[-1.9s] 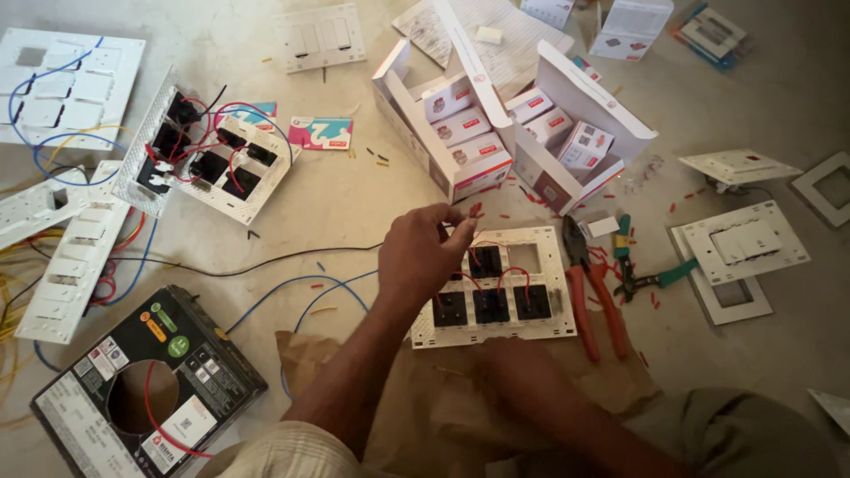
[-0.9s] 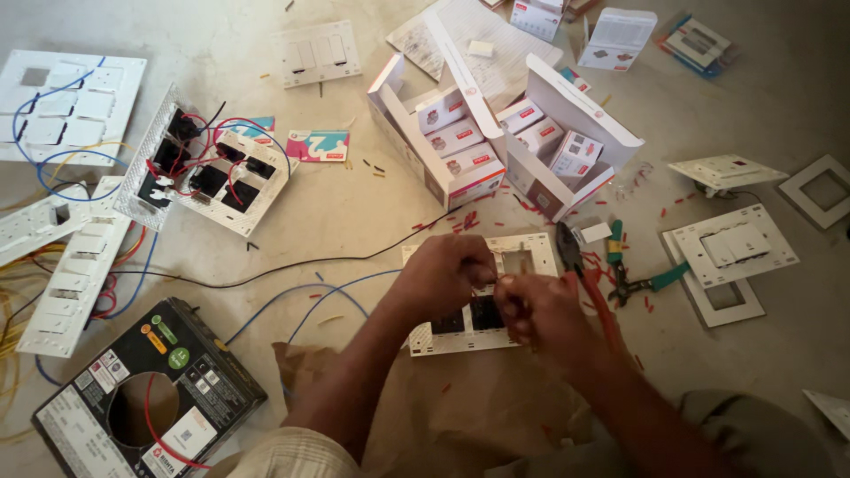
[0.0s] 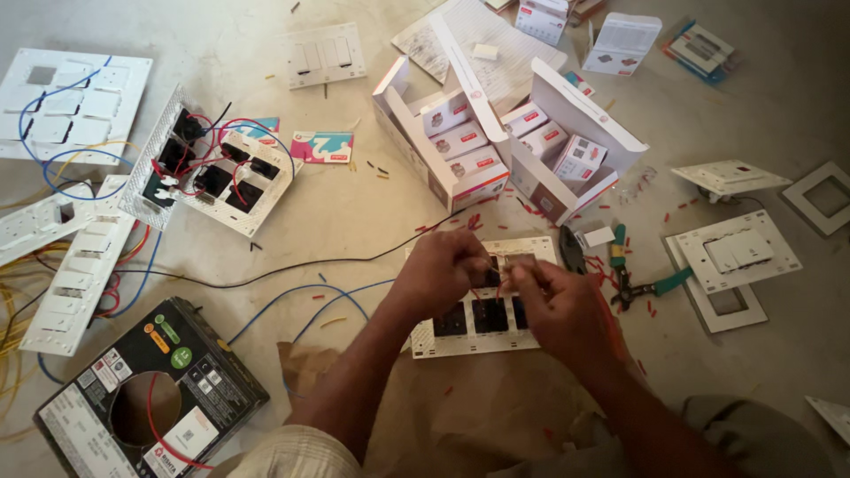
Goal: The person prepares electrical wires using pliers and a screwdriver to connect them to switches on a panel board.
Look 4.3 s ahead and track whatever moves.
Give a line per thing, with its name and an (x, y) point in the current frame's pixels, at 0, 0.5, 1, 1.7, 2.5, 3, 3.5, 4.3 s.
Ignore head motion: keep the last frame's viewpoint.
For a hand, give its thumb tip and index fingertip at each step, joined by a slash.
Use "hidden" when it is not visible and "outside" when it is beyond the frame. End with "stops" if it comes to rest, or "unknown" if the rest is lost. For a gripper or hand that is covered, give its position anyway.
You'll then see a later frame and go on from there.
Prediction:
left hand: (481, 265)/(480, 265) (487, 274)/(486, 273) (482, 266)/(480, 267) (493, 277)/(492, 276) (487, 268)/(481, 274) (487, 271)/(482, 274) (488, 276)/(484, 278) (483, 278)/(478, 274)
right hand: (517, 270)/(507, 284) (516, 277)/(508, 297) (503, 280)/(507, 265) (514, 279)/(511, 280) (507, 280)/(499, 271) (502, 286)/(498, 274) (502, 286)/(500, 275) (511, 285)/(510, 285)

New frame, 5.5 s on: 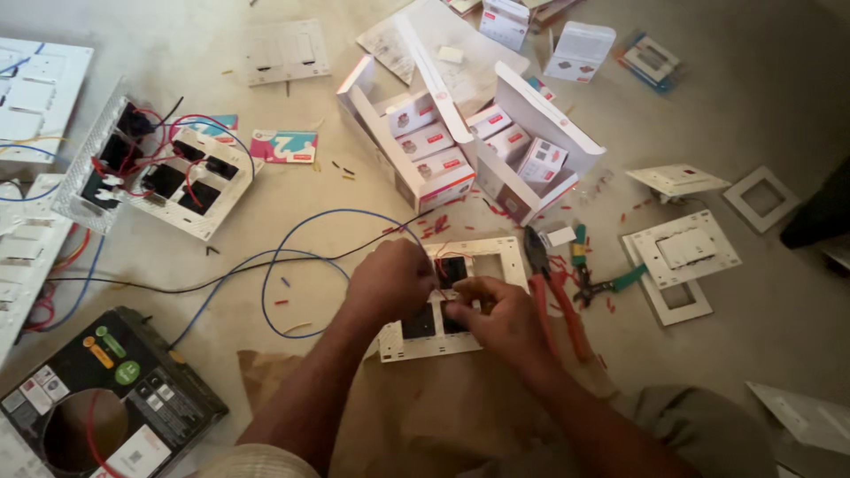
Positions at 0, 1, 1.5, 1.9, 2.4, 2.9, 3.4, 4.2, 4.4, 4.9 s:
blue wire: (286, 243) (290, 250) (297, 252) (298, 256) (313, 263) (315, 252) (310, 256) (320, 253) (299, 251) (283, 255)
left hand: (432, 284)/(426, 284) (419, 291)/(416, 292) (427, 306)/(437, 290) (434, 316)/(450, 240) (428, 298)/(442, 277) (419, 298)/(434, 293) (407, 310)/(412, 303) (410, 316)/(411, 306) (412, 308)/(410, 304) (413, 287)/(402, 279)
right hand: (451, 309)/(457, 293) (452, 324)/(451, 294) (454, 325)/(453, 294) (448, 308)/(451, 295) (452, 302)/(454, 297) (450, 303)/(456, 306) (449, 301)/(457, 307) (449, 301)/(453, 303) (448, 302)/(449, 296) (472, 310)/(468, 283)

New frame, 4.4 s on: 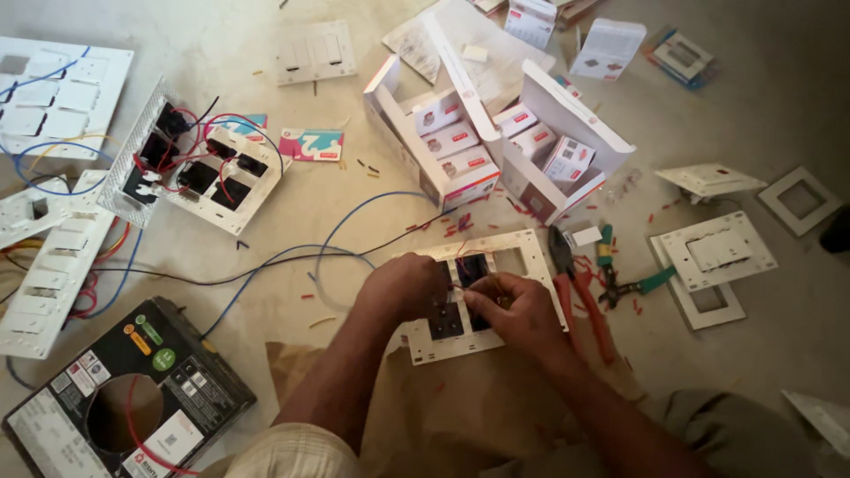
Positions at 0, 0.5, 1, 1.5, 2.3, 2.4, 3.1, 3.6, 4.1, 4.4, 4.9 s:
blue wire: (325, 244) (310, 248) stops
small yellow screwdriver: hidden (485, 286) (490, 302) (463, 296) hidden hidden hidden hidden hidden hidden hidden
left hand: (434, 303)/(432, 299) (436, 282)/(425, 274) (430, 307)/(435, 289) (434, 292)/(432, 283) (436, 295)/(429, 287) (433, 302)/(429, 288) (438, 299)/(433, 291) (444, 292)/(434, 292) (449, 293)/(433, 290) (439, 299)/(432, 289) (436, 302)/(455, 292)
right hand: (471, 298)/(472, 292) (496, 306)/(491, 279) (473, 314)/(479, 301) (456, 306)/(457, 292) (441, 306)/(449, 299) (439, 309)/(451, 302) (442, 308)/(444, 298) (448, 309)/(450, 301) (458, 307)/(447, 303) (452, 308)/(461, 304) (453, 305)/(459, 299)

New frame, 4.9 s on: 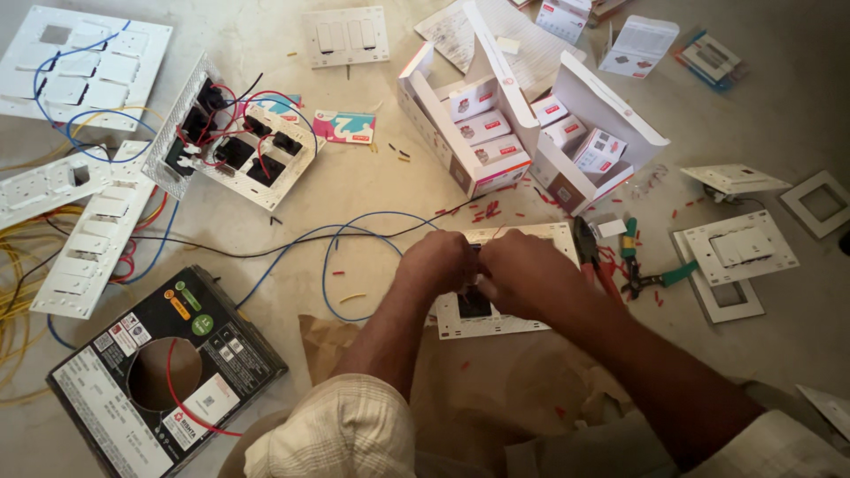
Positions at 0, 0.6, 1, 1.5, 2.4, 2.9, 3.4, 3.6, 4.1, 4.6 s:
left hand: (460, 284)/(479, 275) (432, 238)/(455, 223) (449, 247)/(451, 247) (437, 282)/(437, 269) (452, 271)/(449, 272) (455, 277)/(449, 275) (454, 284)/(449, 278) (452, 289)/(448, 280) (456, 275)/(450, 262) (472, 293)/(456, 290)
right hand: (485, 284)/(490, 279) (523, 284)/(530, 274) (522, 276)/(528, 273) (516, 288)/(519, 281) (513, 290)/(517, 284) (515, 290)/(519, 285) (515, 290)/(518, 285) (514, 290)/(517, 286) (513, 290)/(514, 284) (512, 287)/(513, 278)

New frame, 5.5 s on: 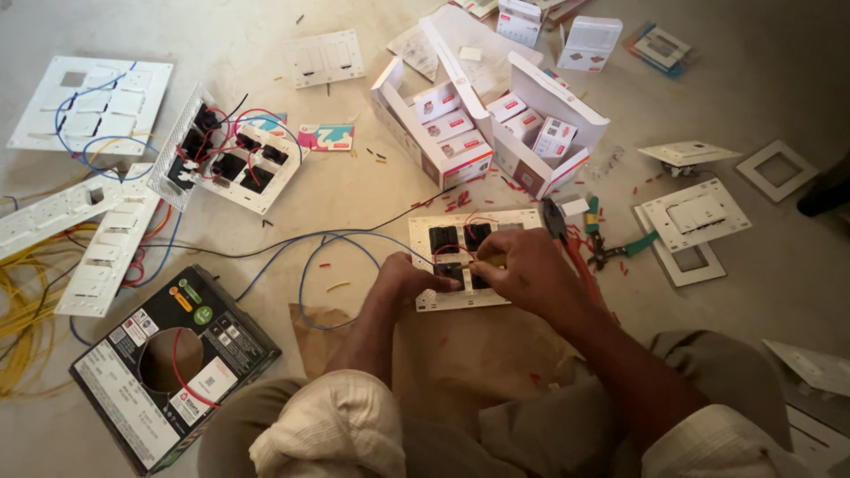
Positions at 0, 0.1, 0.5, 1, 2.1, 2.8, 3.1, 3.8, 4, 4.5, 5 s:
small yellow screwdriver: (475, 264) (472, 265) (464, 261) (456, 262) hidden hidden hidden hidden hidden hidden hidden
right hand: (474, 268)/(481, 256) (471, 267)/(479, 256) (458, 264)/(473, 255) (454, 262)/(467, 255) (443, 274)/(448, 261) (446, 268)/(453, 257) (450, 268)/(457, 256) (444, 264)/(449, 252) (449, 266)/(456, 251) (449, 273)/(449, 260) (464, 269)/(463, 268)

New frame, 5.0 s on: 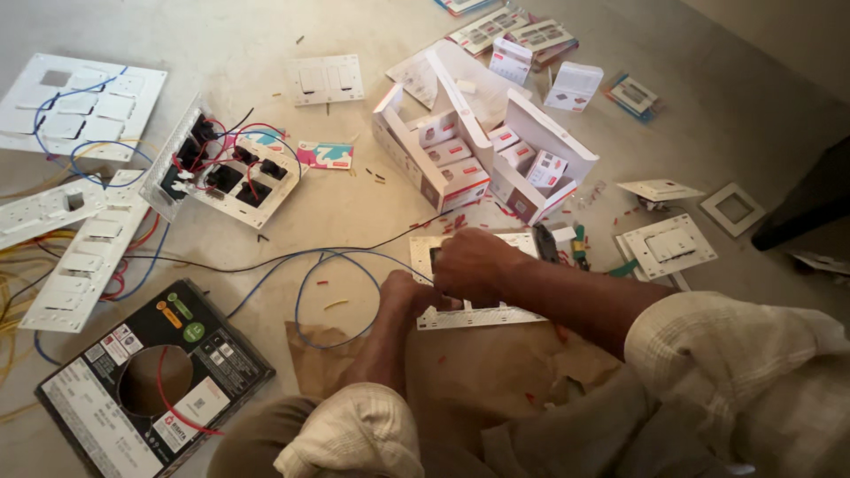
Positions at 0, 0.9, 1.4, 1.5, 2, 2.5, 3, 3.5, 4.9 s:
right hand: (466, 289)/(464, 288) (452, 295)/(478, 285) (461, 299)/(466, 278) (461, 291)/(474, 277) (445, 292)/(448, 288) (472, 288)/(484, 281) (452, 297)/(469, 291) (456, 287)/(465, 279) (444, 293)/(457, 289)

